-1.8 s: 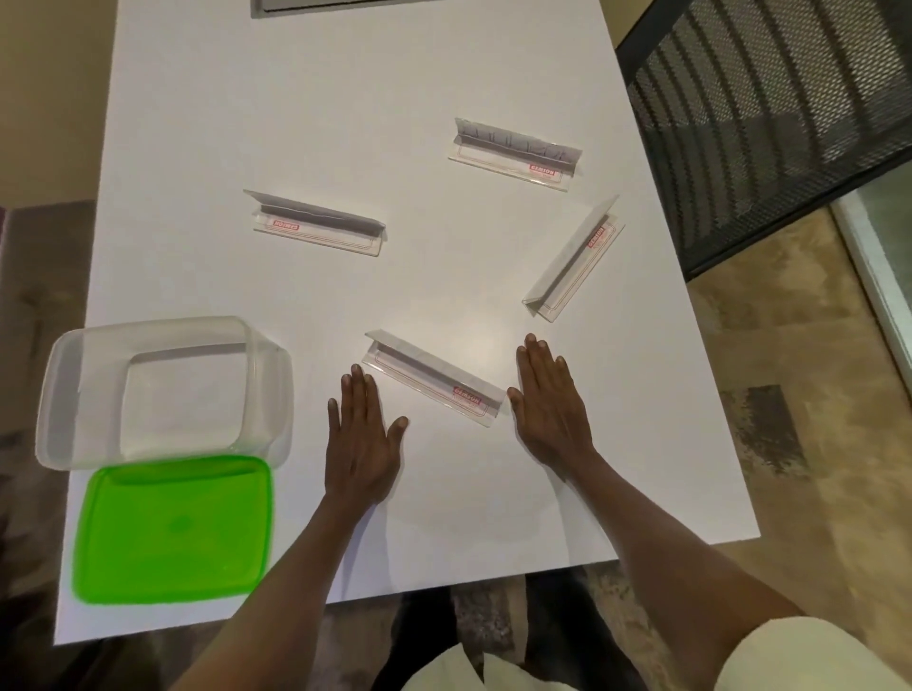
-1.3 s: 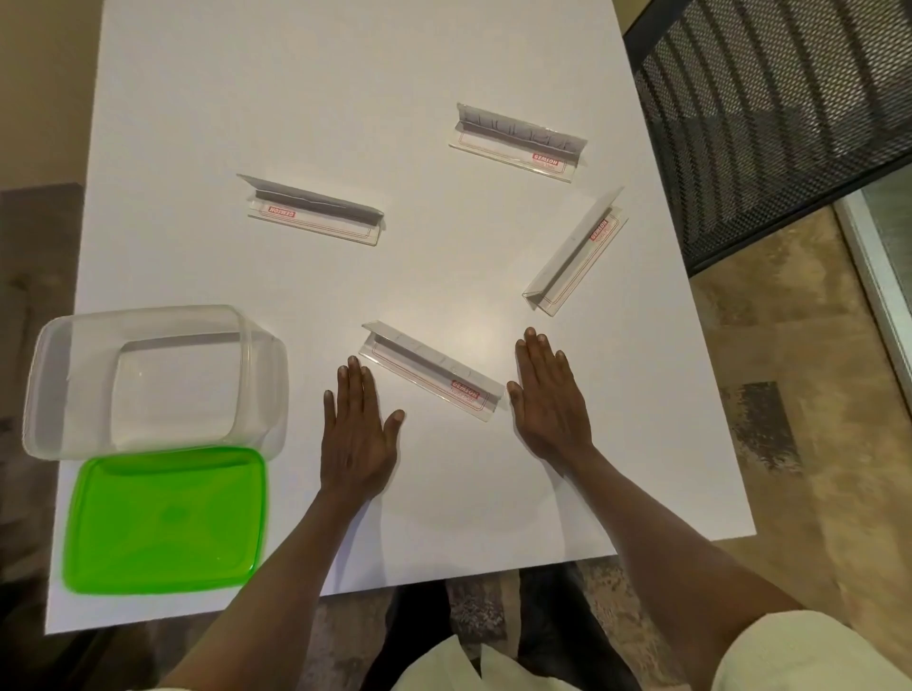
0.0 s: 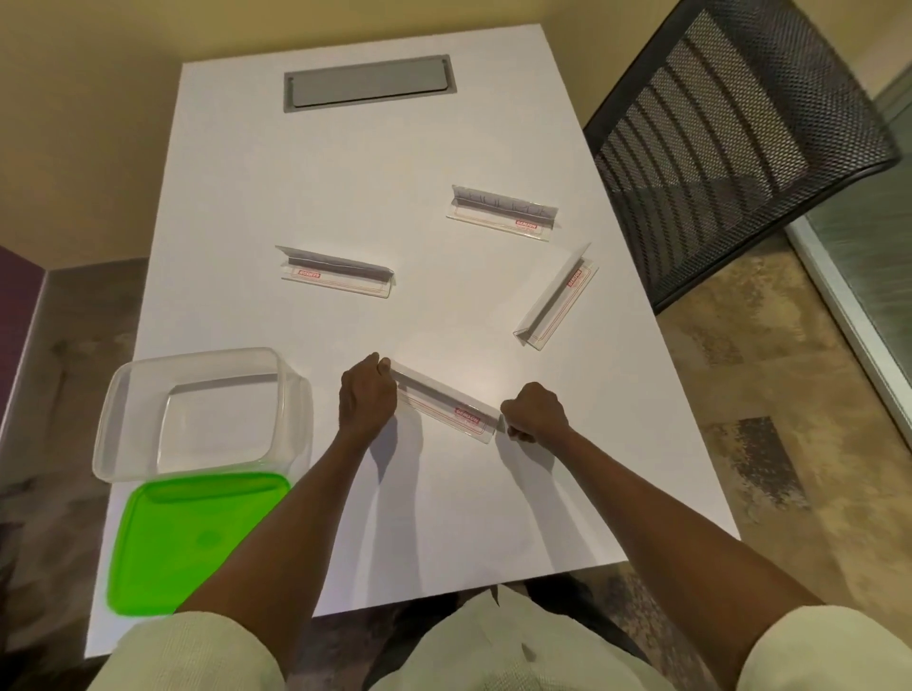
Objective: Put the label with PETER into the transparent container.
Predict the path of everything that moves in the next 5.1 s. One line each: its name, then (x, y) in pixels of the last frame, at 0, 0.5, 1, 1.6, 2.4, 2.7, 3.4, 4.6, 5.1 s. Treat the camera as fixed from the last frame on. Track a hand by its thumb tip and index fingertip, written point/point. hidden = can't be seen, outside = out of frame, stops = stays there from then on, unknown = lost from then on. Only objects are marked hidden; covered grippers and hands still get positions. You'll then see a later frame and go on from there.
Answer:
PETER name label: (443, 402) (444, 397) (429, 320) (421, 288) (423, 336) (423, 342) (421, 339) (426, 341) (417, 322)
left hand: (377, 362)/(380, 384) (379, 358)/(385, 384) (353, 324)/(360, 327) (354, 328)/(352, 331) (346, 376)/(358, 348) (348, 377)/(359, 364) (347, 377)/(348, 349) (360, 370)/(368, 355) (344, 338)/(355, 330)
right hand: (516, 419)/(510, 431) (505, 409)/(503, 417) (501, 336)/(512, 333) (514, 280)/(500, 261) (500, 345)/(474, 332) (494, 356)/(472, 340) (495, 344)/(480, 329) (483, 332)/(479, 329) (471, 300)/(470, 315)

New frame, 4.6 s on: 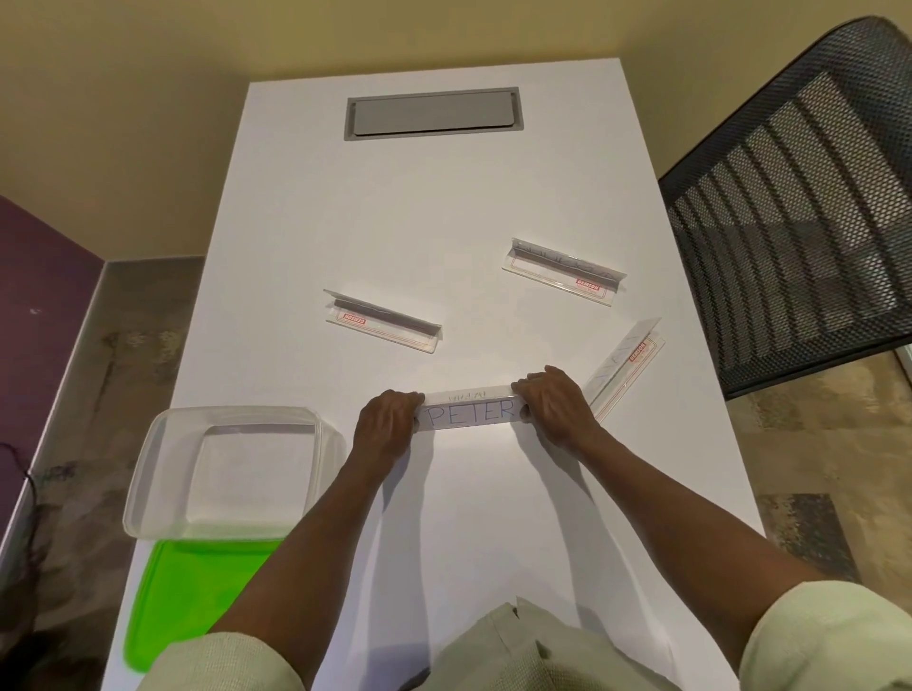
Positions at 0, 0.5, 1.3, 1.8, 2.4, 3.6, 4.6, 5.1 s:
PETER name label: (469, 409) (464, 398) (364, 414) (245, 456) (217, 483) (236, 512) stops
left hand: (397, 436)/(408, 420) (386, 412)/(398, 402) (258, 403)/(287, 376) (120, 457)/(170, 429) (139, 498)/(158, 459) (163, 491)/(190, 487) (187, 480)/(186, 459) (202, 428)/(196, 407)
right hand: (532, 408)/(527, 404) (526, 384)/(523, 398) (450, 416)/(461, 417) (324, 455)/(340, 447) (278, 475)/(283, 461) (300, 504)/(289, 509) (261, 487)/(272, 489) (312, 429)/(332, 440)

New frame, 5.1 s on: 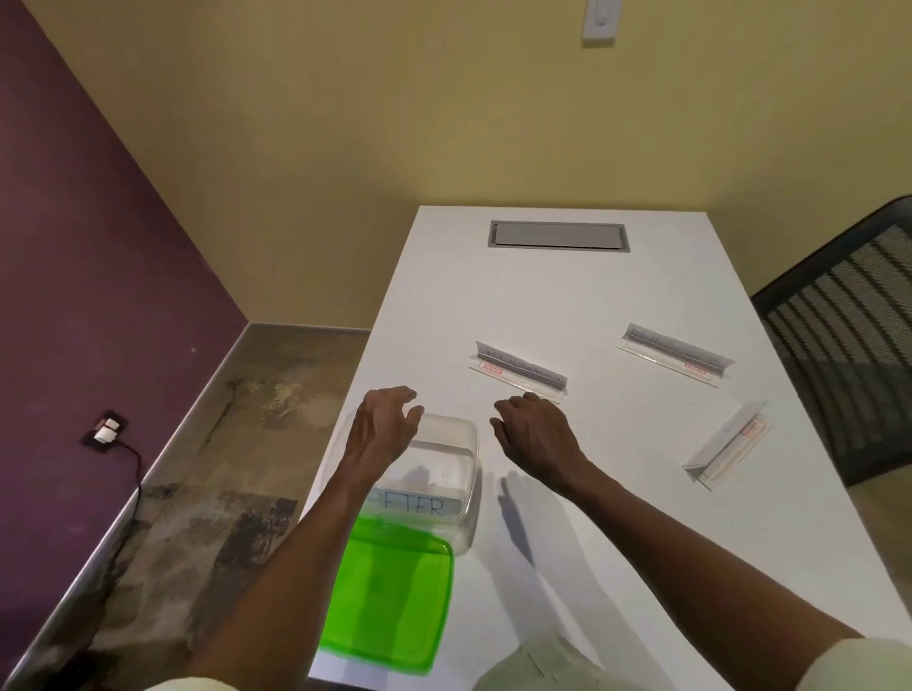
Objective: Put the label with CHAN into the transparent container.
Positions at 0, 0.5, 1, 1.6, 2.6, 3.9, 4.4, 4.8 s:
CHAN name label: (728, 445) (728, 445) (728, 445) (728, 445) (728, 444) (728, 385) (714, 402) (709, 408)
left hand: (419, 406)/(411, 393) (503, 401)/(493, 391) (594, 407)/(585, 408) (656, 432)/(648, 442) (683, 454)/(681, 435) (683, 412)/(695, 401) (666, 418)/(660, 402) (655, 421)/(648, 408)
right hand: (501, 419)/(515, 430) (603, 417)/(616, 428) (705, 415)/(712, 418) (796, 390)/(809, 406) (778, 392)/(780, 400) (804, 372)/(794, 372) (790, 413)/(787, 404) (796, 437)/(802, 423)

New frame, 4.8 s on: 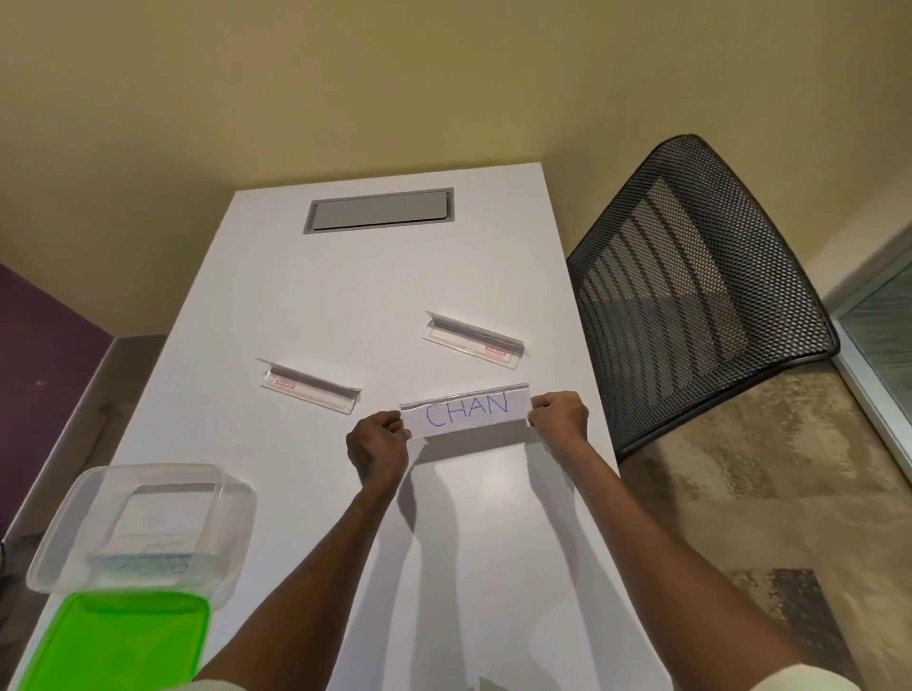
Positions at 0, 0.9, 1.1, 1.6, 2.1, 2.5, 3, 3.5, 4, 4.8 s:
CHAN name label: (465, 410) (472, 423) (471, 423) (472, 425) (473, 423) (474, 423) (473, 423) (469, 417) (441, 421) (297, 443)
left hand: (406, 435)/(402, 421) (408, 447)/(415, 428) (404, 449)/(413, 449) (403, 424)/(406, 405) (408, 451)/(425, 418) (416, 434)/(423, 425) (415, 431)/(424, 419) (404, 412)/(420, 397) (365, 420)/(379, 399) (207, 444)/(242, 415)
right hand: (546, 429)/(542, 418) (547, 454)/(543, 443) (551, 451)/(547, 441) (551, 426)/(547, 401) (533, 431)/(527, 411) (543, 445)/(531, 423) (540, 429)/(530, 421) (531, 413)/(529, 407) (511, 422)/(512, 413) (382, 435)/(382, 424)

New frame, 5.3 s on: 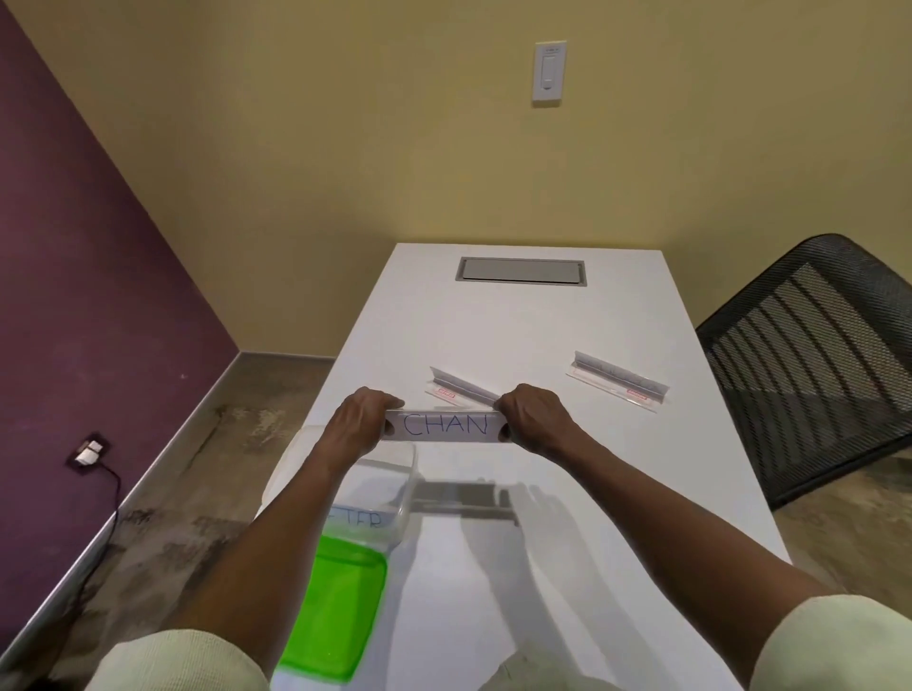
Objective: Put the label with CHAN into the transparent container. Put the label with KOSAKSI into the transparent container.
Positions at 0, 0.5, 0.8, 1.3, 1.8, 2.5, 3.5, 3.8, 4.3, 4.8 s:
CHAN name label: (445, 425) (375, 443) (345, 447) (331, 451) (342, 456) (345, 462) (346, 462) (349, 469) stops
left hand: (381, 408)/(397, 400) (311, 436)/(334, 421) (288, 437)/(311, 420) (286, 446)/(303, 431) (302, 447)/(321, 438) (310, 456)/(317, 460) (327, 453)/(324, 451) (343, 441)/(338, 446) (383, 416)/(385, 428) (441, 404)/(436, 415)
right hand: (507, 429)/(509, 414) (437, 449)/(446, 436) (403, 453)/(412, 439) (388, 456)/(390, 449) (394, 449)/(394, 451) (395, 465)/(396, 471) (392, 458)/(392, 466) (400, 447)/(405, 452) (477, 441)/(484, 444) (558, 441)/(568, 444)

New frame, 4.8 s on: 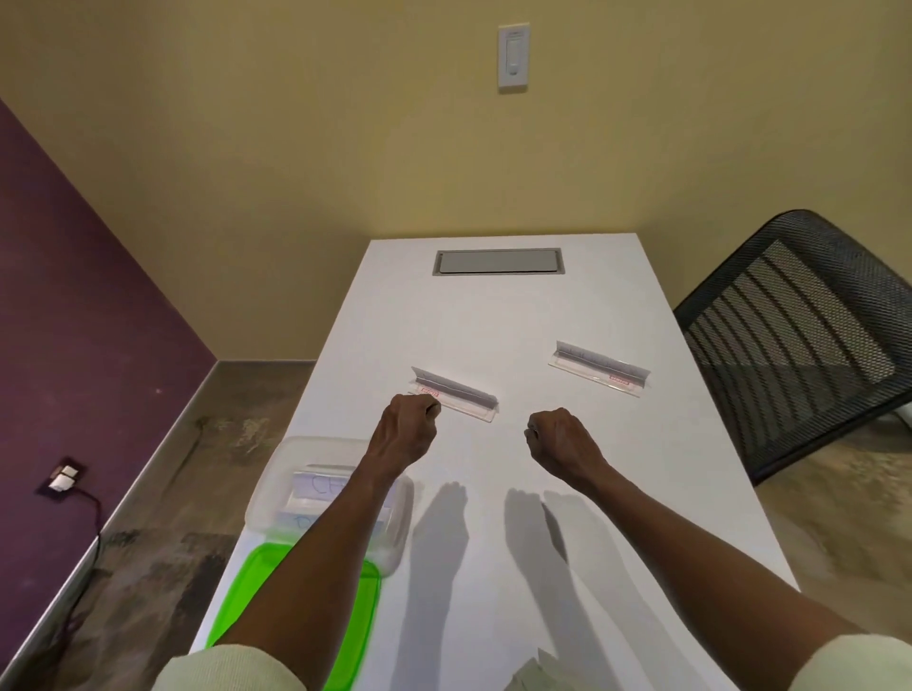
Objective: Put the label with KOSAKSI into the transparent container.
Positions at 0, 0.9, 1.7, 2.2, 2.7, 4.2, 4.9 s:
KOSAKSI name label: (455, 393) (455, 393) (455, 393) (459, 398) (454, 397) (513, 369) (530, 399)
left hand: (421, 408)/(416, 420) (429, 388)/(424, 398) (414, 360)/(412, 363) (420, 359)/(422, 358) (409, 364)/(415, 367) (459, 371)/(464, 358) (475, 401)/(487, 393)
right hand: (541, 437)/(551, 440) (563, 421)/(568, 420) (513, 400)/(513, 412) (502, 393)/(502, 398) (498, 396)/(496, 399) (570, 382)/(570, 374) (597, 410)/(581, 402)

